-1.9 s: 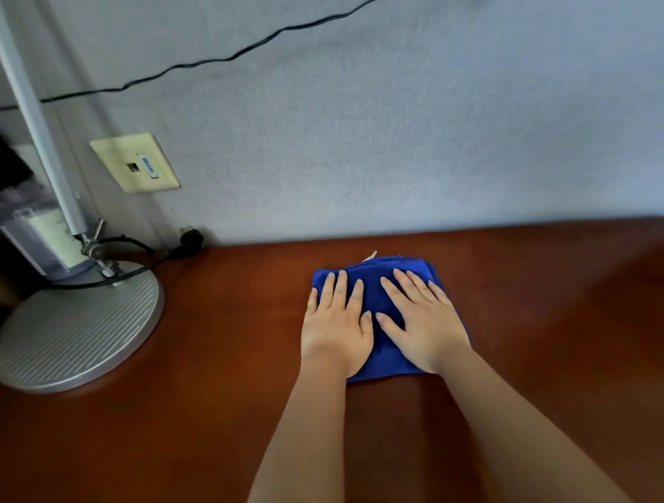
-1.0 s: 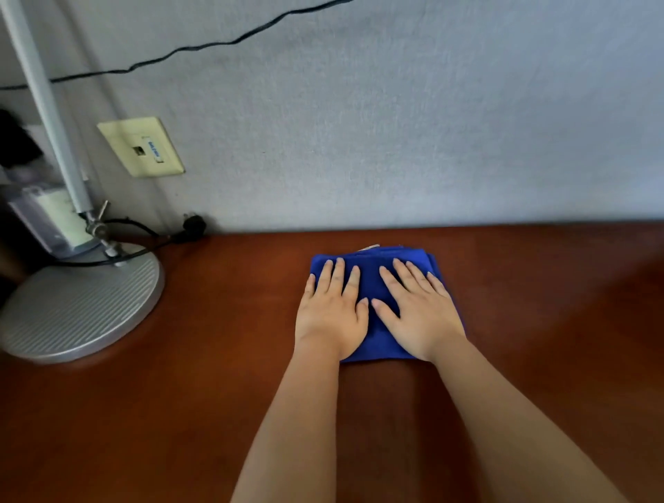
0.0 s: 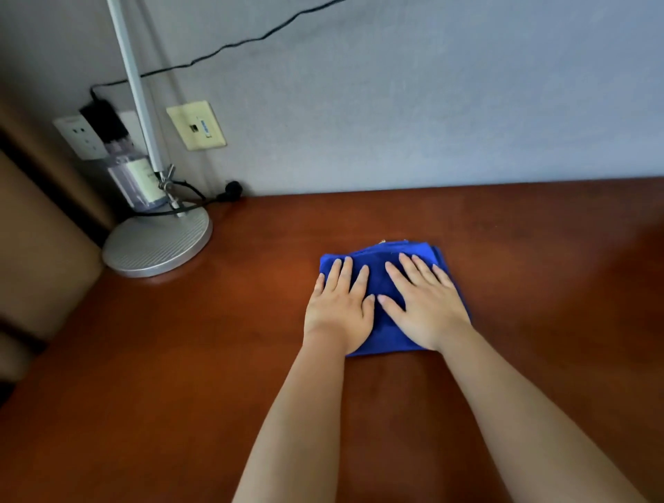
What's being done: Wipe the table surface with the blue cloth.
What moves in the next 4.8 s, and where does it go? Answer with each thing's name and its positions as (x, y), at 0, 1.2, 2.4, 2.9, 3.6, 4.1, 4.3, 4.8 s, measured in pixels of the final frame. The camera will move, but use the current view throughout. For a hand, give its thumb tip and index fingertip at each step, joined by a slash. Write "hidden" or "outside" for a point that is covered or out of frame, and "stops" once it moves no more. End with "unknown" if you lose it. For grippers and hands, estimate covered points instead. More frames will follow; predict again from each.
bright blue folded cloth: (388, 297) (374, 332) (310, 481) (296, 333) (262, 433) (261, 434) (266, 421) outside
left hand: (370, 291)/(363, 261) (357, 321)/(353, 286) (277, 463)/(285, 397) (275, 321)/(275, 287) (236, 422)/(238, 367) (232, 426)/(239, 363) (243, 408)/(242, 358) outside/(269, 415)
right hand: (381, 292)/(388, 257) (368, 326)/(378, 284) (297, 485)/(336, 438) (284, 331)/(305, 287) (242, 445)/(277, 369) (244, 440)/(274, 367) (248, 438)/(275, 361) outside/(313, 423)

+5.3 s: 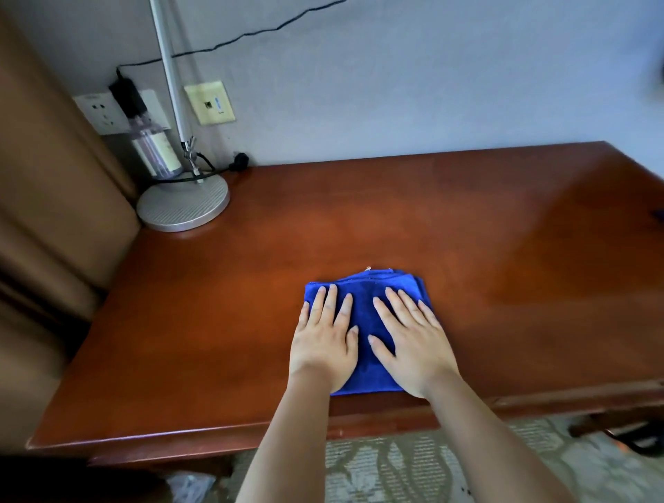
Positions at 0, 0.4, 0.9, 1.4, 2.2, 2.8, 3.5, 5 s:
bright blue folded cloth: (369, 331) (370, 279) (374, 294) (416, 347) (435, 266) (458, 290) (460, 261) (453, 277)
left hand: (356, 324)/(348, 285) (358, 270)/(350, 243) (364, 290)/(355, 260) (410, 348)/(398, 303) (428, 261)/(418, 235) (458, 288)/(439, 258) (457, 252)/(445, 229) (446, 268)/(439, 241)
right hand: (374, 333)/(376, 290) (374, 277)/(375, 247) (376, 292)/(382, 258) (438, 345)/(435, 300) (451, 256)/(445, 230) (475, 287)/(467, 256) (476, 255)/(470, 231) (463, 268)/(466, 240)

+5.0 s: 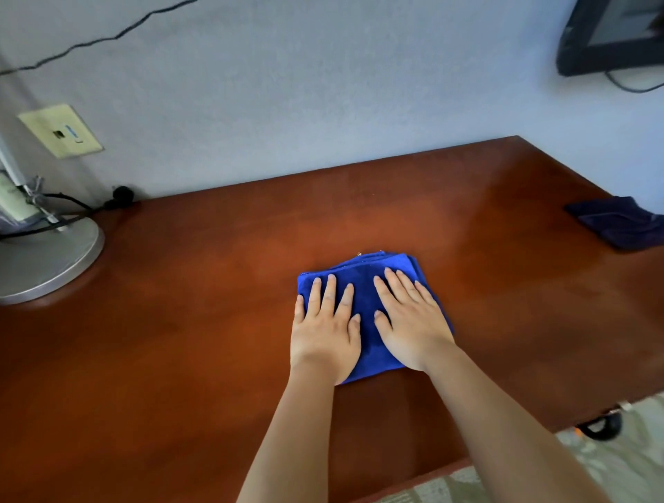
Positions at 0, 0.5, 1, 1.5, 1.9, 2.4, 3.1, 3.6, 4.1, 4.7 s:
bright blue folded cloth: (366, 315) (350, 263) (356, 282) (361, 327) (362, 285) (352, 227) (346, 206) (356, 239) (340, 208) (332, 190)
left hand: (355, 308)/(348, 274) (340, 258)/(330, 233) (344, 281)/(331, 253) (350, 321)/(338, 287) (349, 279)/(340, 251) (342, 221)/(333, 201) (337, 203)/(326, 186) (347, 234)/(335, 212) (332, 203)/(321, 185) (323, 186)/(313, 170)
right hand: (376, 304)/(378, 268) (355, 252)/(356, 225) (357, 277)/(363, 244) (370, 323)/(370, 279) (364, 275)/(370, 243) (353, 219)/(357, 194) (347, 199)/(349, 178) (358, 231)/(360, 204) (343, 200)/(342, 177) (333, 182)/(332, 163)

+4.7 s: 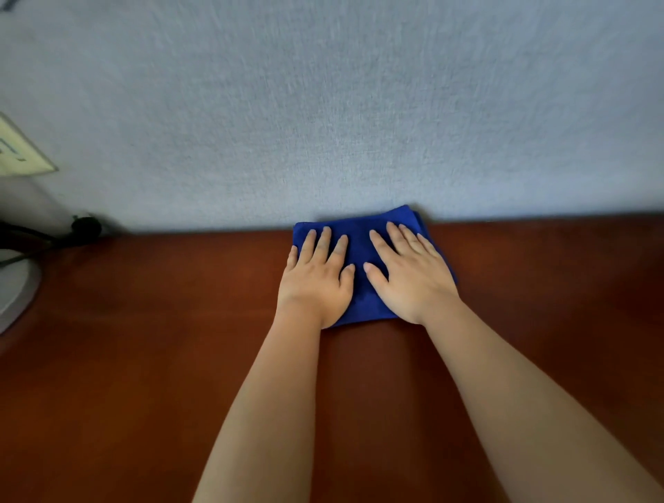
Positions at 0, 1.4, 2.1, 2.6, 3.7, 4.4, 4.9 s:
bright blue folded cloth: (363, 268) (333, 256) (346, 350) (363, 323) (410, 324) (423, 282) (422, 272)
left hand: (348, 261)/(341, 229) (317, 249)/(311, 219) (330, 348)/(321, 301) (348, 317)/(340, 275) (397, 319)/(387, 275) (410, 275)/(402, 239) (408, 267)/(400, 232)
right hand: (365, 260)/(373, 223) (332, 247)/(339, 214) (348, 346)/(360, 294) (363, 314)/(374, 268) (413, 317)/(428, 268) (426, 276)/(438, 236) (427, 266)/(439, 228)

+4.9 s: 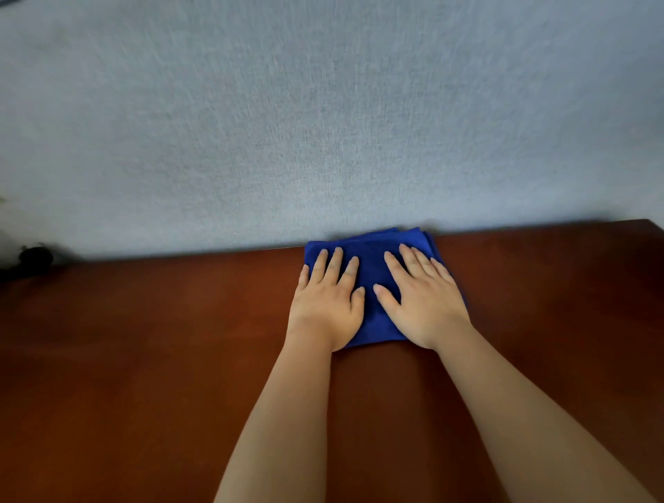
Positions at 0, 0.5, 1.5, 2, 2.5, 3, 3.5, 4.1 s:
bright blue folded cloth: (375, 286) (383, 396) (372, 276) (377, 338) (378, 463) (363, 330) (360, 313) (373, 499)
left hand: (360, 282)/(353, 248) (365, 392)/(357, 338) (359, 271)/(351, 239) (362, 336)/(352, 293) (358, 457)/(348, 388) (346, 326)/(341, 287) (344, 312)/(336, 275) (350, 502)/(340, 421)
right hand: (377, 280)/(389, 243) (386, 394)/(402, 334) (374, 270)/(384, 235) (379, 338)/(392, 291) (380, 463)/(397, 386) (363, 328)/(374, 282) (360, 311)/(369, 269) outside/(392, 415)

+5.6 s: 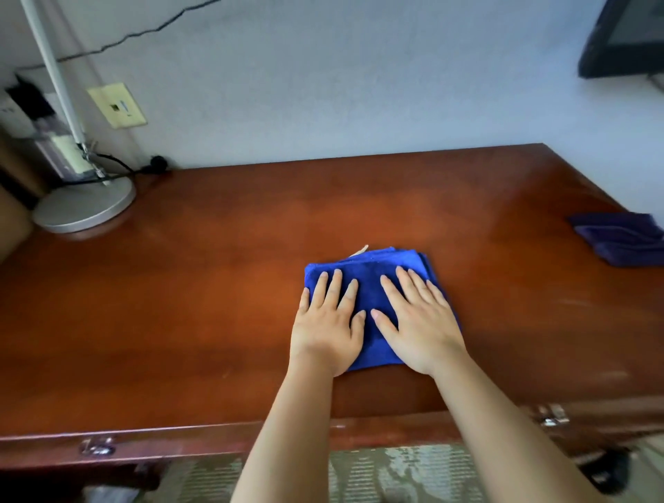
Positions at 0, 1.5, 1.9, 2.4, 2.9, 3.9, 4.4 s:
bright blue folded cloth: (371, 308) (380, 329) (380, 320) (373, 265) (387, 311) (395, 272) (408, 288)
left hand: (359, 304)/(351, 271) (368, 327)/(360, 291) (368, 314)/(362, 279) (363, 260)/(357, 234) (374, 306)/(368, 272) (385, 266)/(380, 239) (398, 284)/(389, 255)
right hand: (373, 304)/(383, 267) (385, 327)/(395, 286) (387, 322)/(394, 280) (376, 260)/(385, 232) (391, 308)/(402, 270) (403, 267)/(407, 236) (415, 286)/(420, 252)

